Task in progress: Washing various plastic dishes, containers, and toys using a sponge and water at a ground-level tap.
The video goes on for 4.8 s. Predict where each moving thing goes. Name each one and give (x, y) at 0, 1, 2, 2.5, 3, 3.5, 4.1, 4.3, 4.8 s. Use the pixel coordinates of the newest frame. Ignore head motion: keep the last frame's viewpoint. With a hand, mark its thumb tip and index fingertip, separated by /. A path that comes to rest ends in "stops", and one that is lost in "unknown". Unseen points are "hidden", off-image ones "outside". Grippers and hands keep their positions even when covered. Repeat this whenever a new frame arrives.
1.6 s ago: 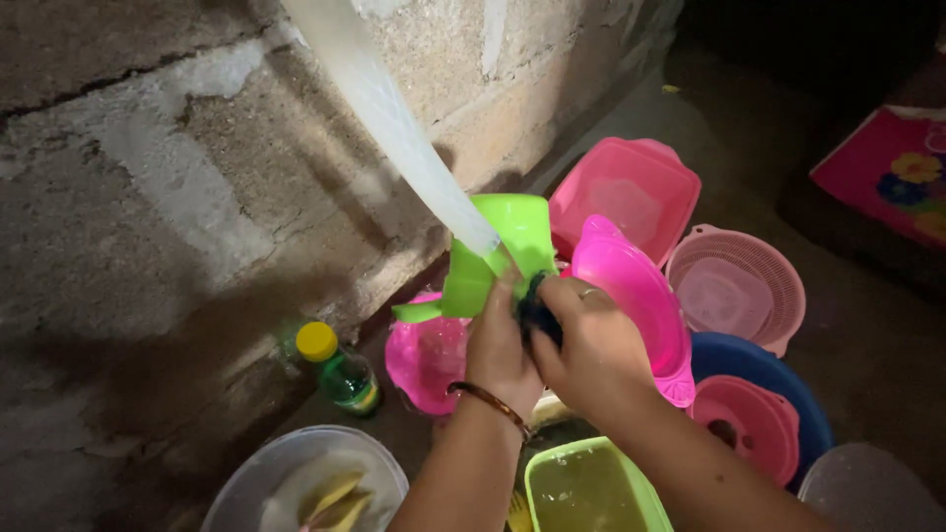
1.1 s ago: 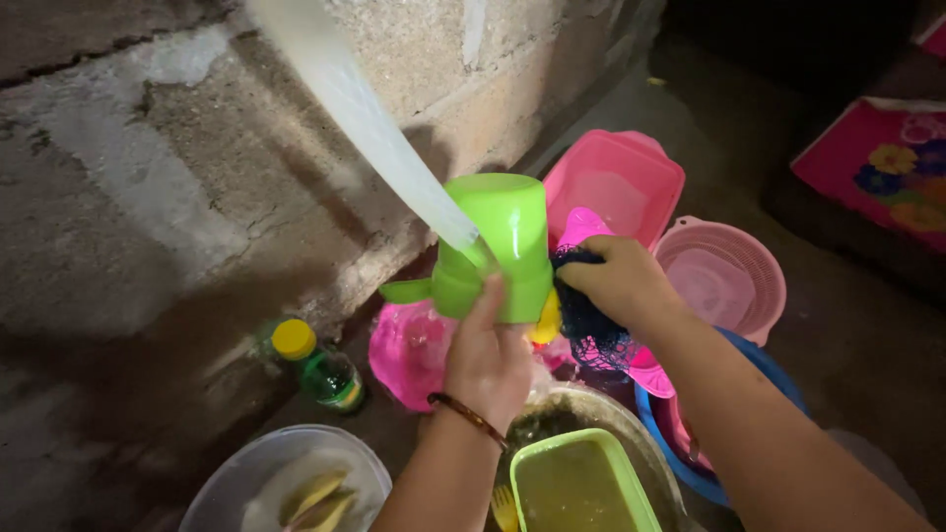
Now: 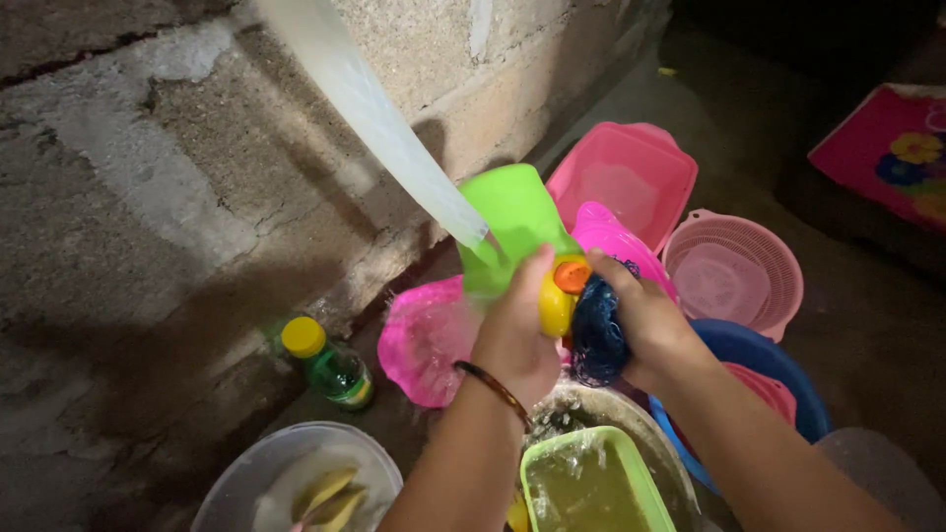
green plastic scoop with yellow duck: (513, 236) (482, 272) (516, 270) (507, 268) (449, 263) (453, 263) (485, 277) (494, 301) (547, 289)
dark blue mesh scrubber: (599, 328) (534, 309) (612, 322) (599, 319) (534, 267) (514, 262) (604, 345) (607, 357) (646, 328)
left hand: (541, 253)/(559, 251) (511, 254)/(562, 260) (540, 286)/(569, 284) (537, 282)/(566, 278) (456, 265)/(504, 253) (469, 273)/(502, 266) (544, 265)/(550, 304) (538, 264)/(544, 302) (525, 282)/(536, 273)
right hand: (596, 254)/(573, 272) (553, 340)/(552, 299) (581, 276)/(598, 273) (582, 272)/(600, 270) (520, 288)/(538, 252) (515, 271)/(528, 252) (589, 272)/(563, 293) (576, 271)/(549, 307) (623, 255)/(597, 281)

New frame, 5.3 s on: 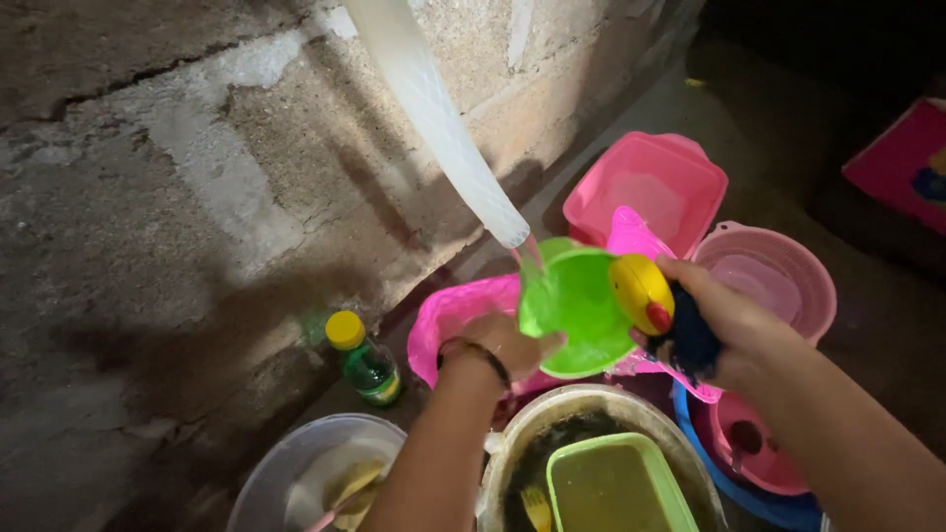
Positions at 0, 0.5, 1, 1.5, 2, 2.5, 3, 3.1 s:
green plastic scoop with yellow duck: (576, 307) (575, 284) (582, 289) (583, 273) (568, 249) (558, 276) (567, 338) (572, 339)
dark blue mesh scrubber: (690, 334) (571, 313) (581, 338) (577, 341) (606, 312) (603, 380) (666, 412) (675, 411)
left hand: (550, 328)/(517, 323) (574, 344)/(568, 357) (584, 368)/(576, 358) (585, 364)/(563, 307) (559, 344)/(507, 274) (522, 255)/(541, 250) (522, 242)/(555, 261) (531, 257)/(561, 288)
right hand: (663, 257)/(639, 289) (576, 324)/(556, 291) (568, 272)/(554, 275) (574, 267)/(559, 269) (647, 227)/(588, 226) (557, 275)/(552, 267) (602, 329)/(573, 323) (591, 340)/(568, 319)

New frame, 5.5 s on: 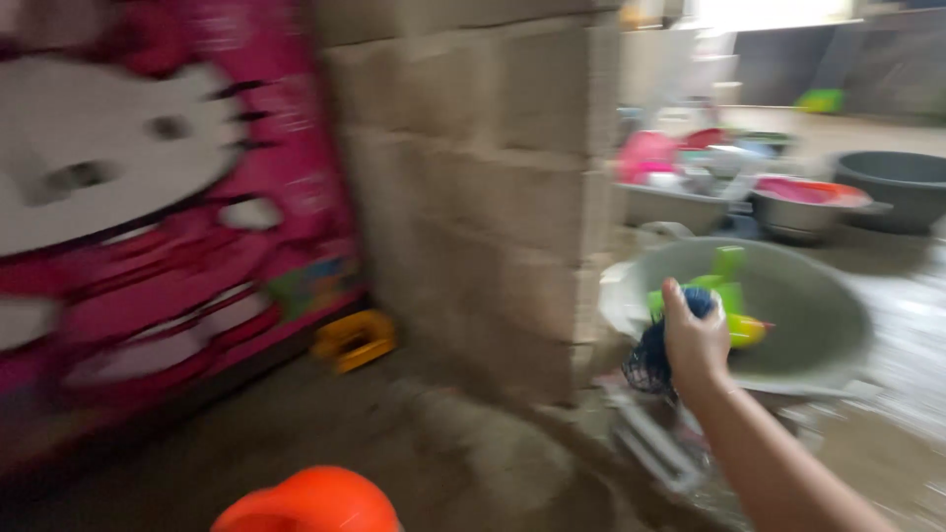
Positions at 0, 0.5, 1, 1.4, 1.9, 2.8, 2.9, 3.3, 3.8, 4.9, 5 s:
dark blue mesh scrubber: (661, 347) outside hidden hidden hidden outside outside outside outside hidden hidden
right hand: (667, 287)/(684, 299) outside unknown

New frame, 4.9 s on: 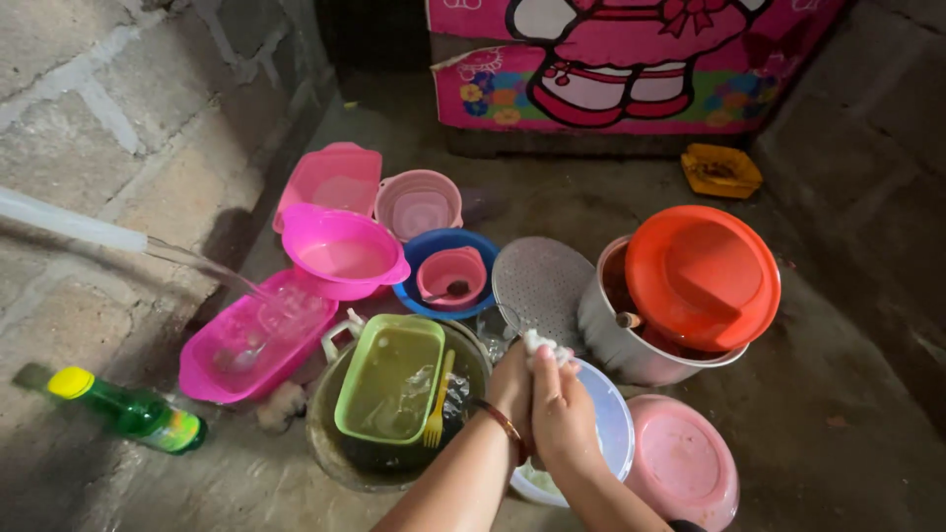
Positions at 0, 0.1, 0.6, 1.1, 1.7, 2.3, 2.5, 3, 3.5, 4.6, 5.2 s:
yellow sponge: hidden hidden hidden hidden (575, 402) (577, 406) (571, 402) (594, 282) hidden (507, 325) hidden
white soapy cloth: (544, 350) (556, 352) (575, 466) (575, 466) (575, 466) (575, 466) (575, 466) (575, 466) hidden hidden hidden
clear glass mug: (495, 338) (495, 338) (495, 338) (495, 338) (495, 338) (495, 338) (525, 325) (530, 306) (490, 365) (442, 356) (438, 390)
left hand: (531, 335)/(560, 350) (540, 341)/(569, 354) (556, 400)/(549, 413) (553, 426)/(549, 441) (583, 461)/(563, 449) (520, 348)/(496, 315) (535, 348)/(504, 306) (522, 296)/(508, 279) (465, 299)/(509, 301) (409, 328)/(435, 344) (431, 359)/(431, 353)
right hand: (546, 352)/(531, 362) (551, 358)/(546, 382) (566, 475)/(569, 472) (574, 458)/(582, 484) (559, 387)/(551, 392) (564, 405)/(566, 400) (559, 396)/(569, 404) (594, 278)/(581, 289) (495, 313)/(494, 299) (496, 290)/(494, 313) (444, 450)/(427, 409)

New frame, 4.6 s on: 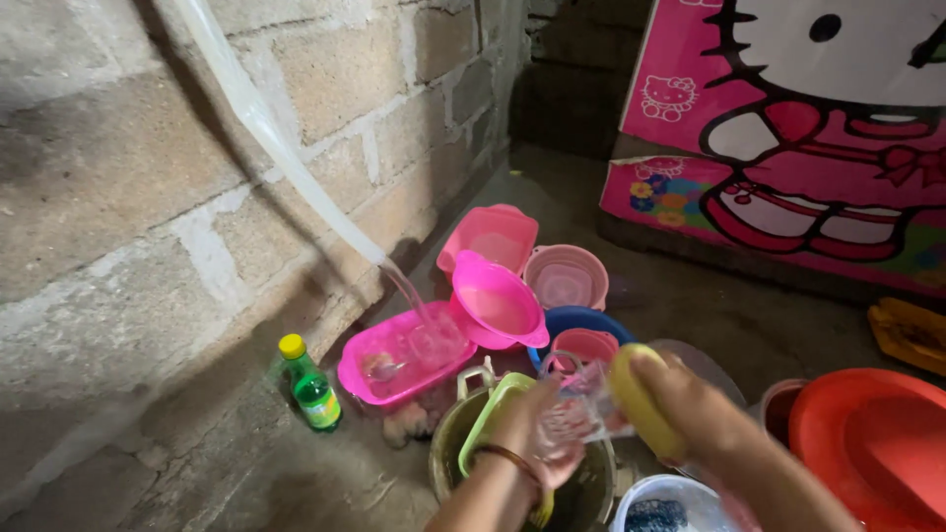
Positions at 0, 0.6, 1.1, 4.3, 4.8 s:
clear glass mug: (576, 406) (562, 432) (592, 425) hidden (637, 429)
left hand: (556, 372)/(572, 393) (562, 406)/(559, 402) (563, 378)/(566, 398) (326, 19)/outside (599, 512)/(585, 485)
right hand: (643, 364)/(633, 384) (549, 496)/(543, 451) (574, 457)/(556, 409) (622, 407)/(623, 398) outside

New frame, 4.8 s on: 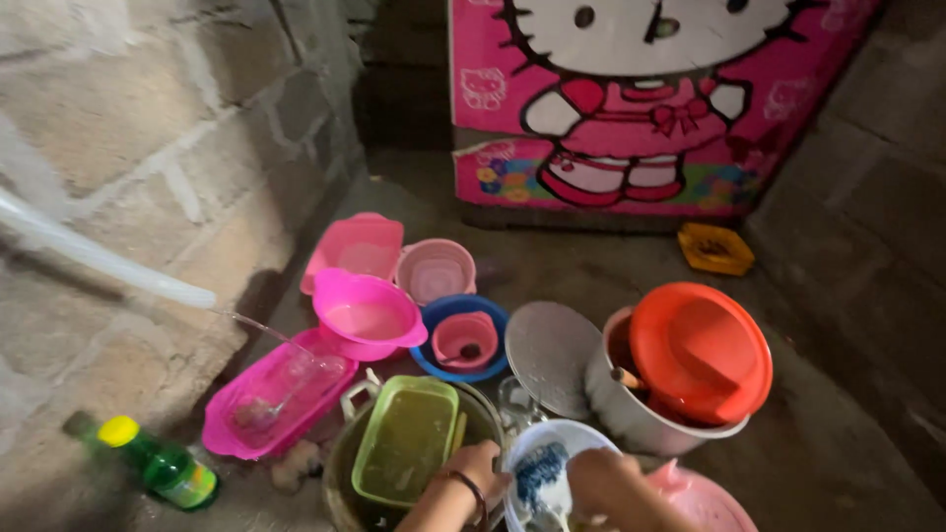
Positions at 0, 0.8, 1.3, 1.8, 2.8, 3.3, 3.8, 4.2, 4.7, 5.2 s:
light green rectangular container: (406, 439) (421, 416) (425, 416) (435, 369) (468, 360) (453, 363) (457, 367) (476, 369) (518, 374) (502, 405)
grayish dishcloth: hidden (544, 496) (571, 438) (607, 359) (606, 473) (606, 514) (610, 476) (614, 434) hidden hidden
left hand: (511, 484)/(496, 463) (400, 465)/(362, 428) (404, 439)/(392, 429) (395, 401)/(397, 396) (438, 399)/(434, 403) (418, 390)/(425, 397) (442, 418)/(442, 417) (459, 414)/(456, 408) (465, 397)/(470, 397) (458, 378)/(437, 373)
right hand: (595, 507)/(577, 489) (550, 502)/(540, 492) (551, 435)/(560, 444) (594, 357)/(576, 345) (557, 525)/(545, 508) (563, 496)/(558, 480) outside (561, 408)/(574, 434) (486, 392)/(483, 399) (468, 493)/(478, 465)

